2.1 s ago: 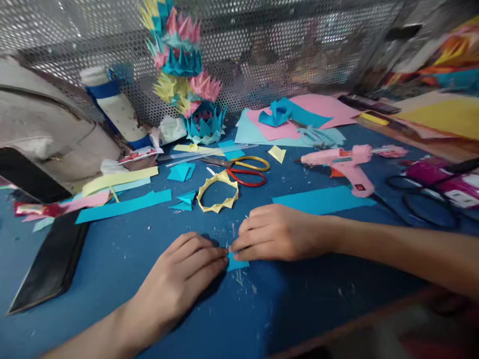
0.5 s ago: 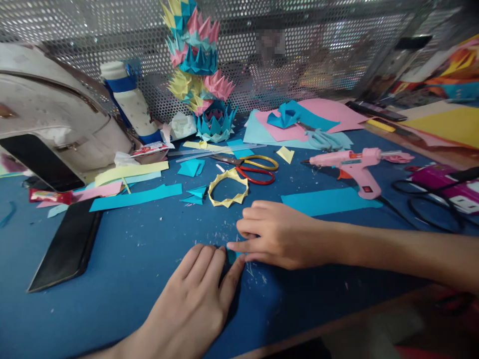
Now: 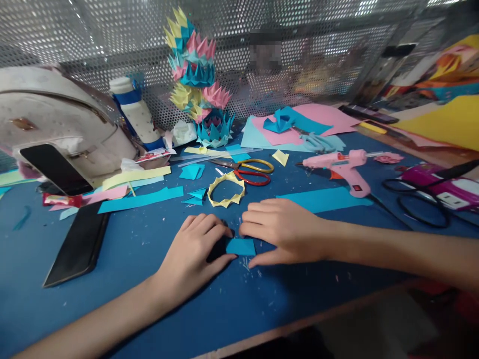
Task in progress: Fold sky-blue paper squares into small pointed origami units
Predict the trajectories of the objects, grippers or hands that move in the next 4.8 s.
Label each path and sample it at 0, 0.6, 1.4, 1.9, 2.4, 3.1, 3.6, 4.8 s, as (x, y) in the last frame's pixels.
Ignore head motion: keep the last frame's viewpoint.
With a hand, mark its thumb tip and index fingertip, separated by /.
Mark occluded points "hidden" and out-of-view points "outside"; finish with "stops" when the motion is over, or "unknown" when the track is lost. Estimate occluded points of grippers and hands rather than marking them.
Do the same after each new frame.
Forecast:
small sky-blue origami paper: (241, 246) (235, 237) (241, 246) stops
left hand: (233, 251)/(232, 239) (226, 223)/(222, 232) (225, 251)/(237, 248) (225, 260)/(239, 247) (225, 260)/(239, 249) (229, 255)/(241, 244) (229, 255)/(241, 245) (217, 253)/(236, 247)
right hand: (246, 265)/(248, 239) (243, 230)/(256, 233) (242, 229)/(252, 232) (246, 236)/(243, 236) (247, 234)/(242, 240) (244, 240)/(239, 241) (243, 240)/(232, 237) (240, 243)/(240, 236)

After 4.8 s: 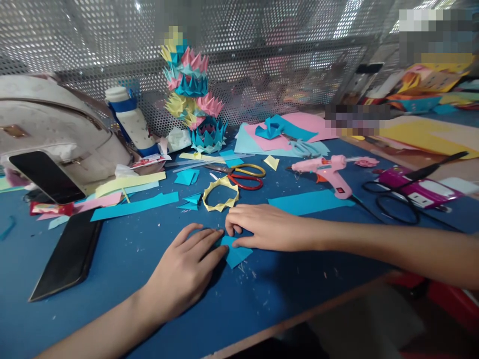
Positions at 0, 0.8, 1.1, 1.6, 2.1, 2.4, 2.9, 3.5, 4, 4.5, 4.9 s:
small sky-blue origami paper: (236, 250) (237, 245) (237, 246) (237, 248) (236, 248) (237, 248) (237, 249) (239, 247) (237, 239) stops
left hand: (212, 255)/(231, 249) (218, 263)/(234, 251) (219, 262)/(232, 248) (215, 259)/(230, 247) (214, 262)/(230, 249) (215, 262)/(232, 248) (216, 269)/(234, 251) (210, 269)/(234, 246) (214, 263)/(236, 247) stops
right hand: (235, 246)/(235, 238) (231, 238)/(224, 230) (232, 232)/(232, 234) (238, 237)/(233, 239) (239, 235)/(233, 240) (239, 237)/(233, 242) (236, 241)/(227, 238) (245, 250)/(239, 239) (239, 228)/(228, 228) (235, 233)/(231, 231) (239, 236)/(230, 236)

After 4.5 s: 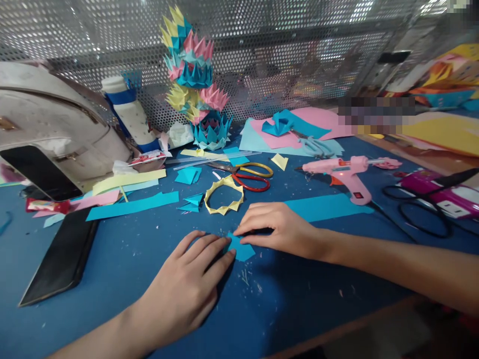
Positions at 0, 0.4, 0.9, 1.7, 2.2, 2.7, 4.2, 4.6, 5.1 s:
left hand: (214, 275)/(236, 253) (214, 274)/(237, 249) (214, 275)/(235, 251) (212, 275)/(238, 247) (212, 276)/(236, 247) (212, 278)/(240, 256) (222, 279)/(245, 258) (225, 280)/(246, 258) (219, 281)/(243, 260)
right hand: (239, 241)/(234, 238) (244, 245)/(233, 243) (244, 243)/(235, 245) (244, 243)/(243, 249) (257, 254)/(254, 249) (255, 251)/(258, 250) (253, 246)/(244, 246) (259, 246)/(250, 245) (252, 257)/(237, 251)

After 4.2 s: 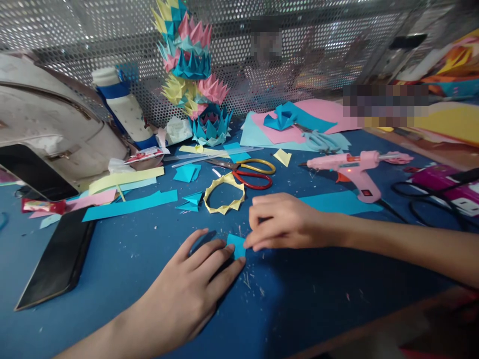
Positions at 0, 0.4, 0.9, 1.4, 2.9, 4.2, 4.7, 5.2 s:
small sky-blue origami paper: (237, 246) (236, 247) (238, 248) (235, 251) (244, 268) stops
left hand: (222, 283)/(247, 260) (225, 283)/(247, 260) (219, 285)/(244, 263) (219, 282)/(237, 263) (228, 295)/(238, 272) (226, 296)/(239, 271) (225, 293)/(240, 272) (219, 286)/(237, 263)
right hand: (255, 249)/(245, 248) (261, 248)/(251, 246) (253, 260)/(238, 252) (246, 245)/(247, 247) (240, 252)/(240, 253) (252, 259)/(270, 261) (238, 257)/(242, 250) (233, 252)/(241, 251)

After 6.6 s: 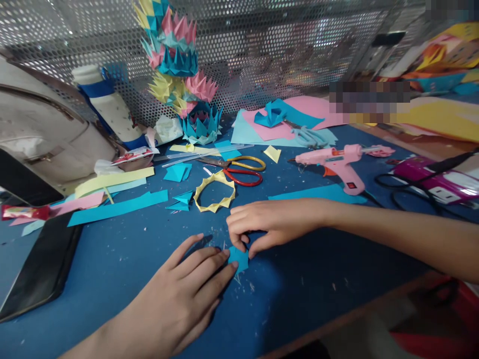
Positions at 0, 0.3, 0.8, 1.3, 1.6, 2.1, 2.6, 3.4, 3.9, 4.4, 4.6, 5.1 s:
left hand: (221, 296)/(241, 266) (244, 354)/(246, 267) (250, 348)/(252, 269) (250, 341)/(250, 263) (251, 337)/(250, 267) (248, 335)/(251, 265) (247, 332)/(251, 265) (240, 321)/(244, 268) (243, 319)/(243, 263) (243, 319)/(250, 273) (234, 283)/(240, 264) (222, 265)/(234, 258)
right hand: (244, 264)/(247, 255) (245, 256)/(249, 258) (239, 255)/(245, 253) (240, 257)/(242, 251) (238, 250)/(240, 248) (271, 265)/(253, 261) (254, 247)/(241, 249) (245, 258)/(242, 256) (260, 286)/(253, 274) (241, 249)/(233, 247) (236, 257)/(235, 249) (240, 261)/(243, 255)

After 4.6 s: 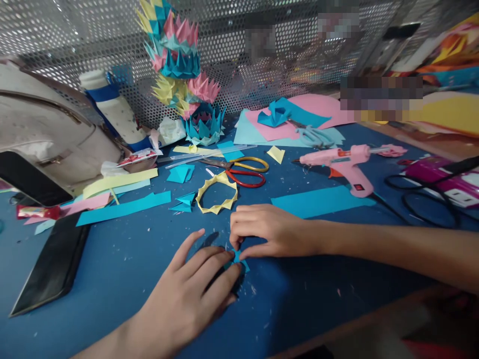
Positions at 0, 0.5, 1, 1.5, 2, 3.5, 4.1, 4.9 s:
small sky-blue origami paper: (238, 260) (237, 260) (236, 255) (241, 257) (242, 257) (245, 261) (245, 261) (247, 266)
left hand: (235, 286)/(242, 267) (223, 268)/(235, 261) (229, 280)/(245, 270) (221, 281)/(239, 264) (239, 292)/(251, 267) (234, 293)/(250, 266) (229, 286)/(249, 265) (232, 290)/(242, 266)
right hand: (238, 260)/(237, 251) (242, 264)/(244, 258) (249, 261)/(248, 257) (242, 258)/(237, 247) (240, 246)/(243, 245) (252, 256)/(255, 248) (242, 250)/(248, 245) (247, 259)/(251, 256)

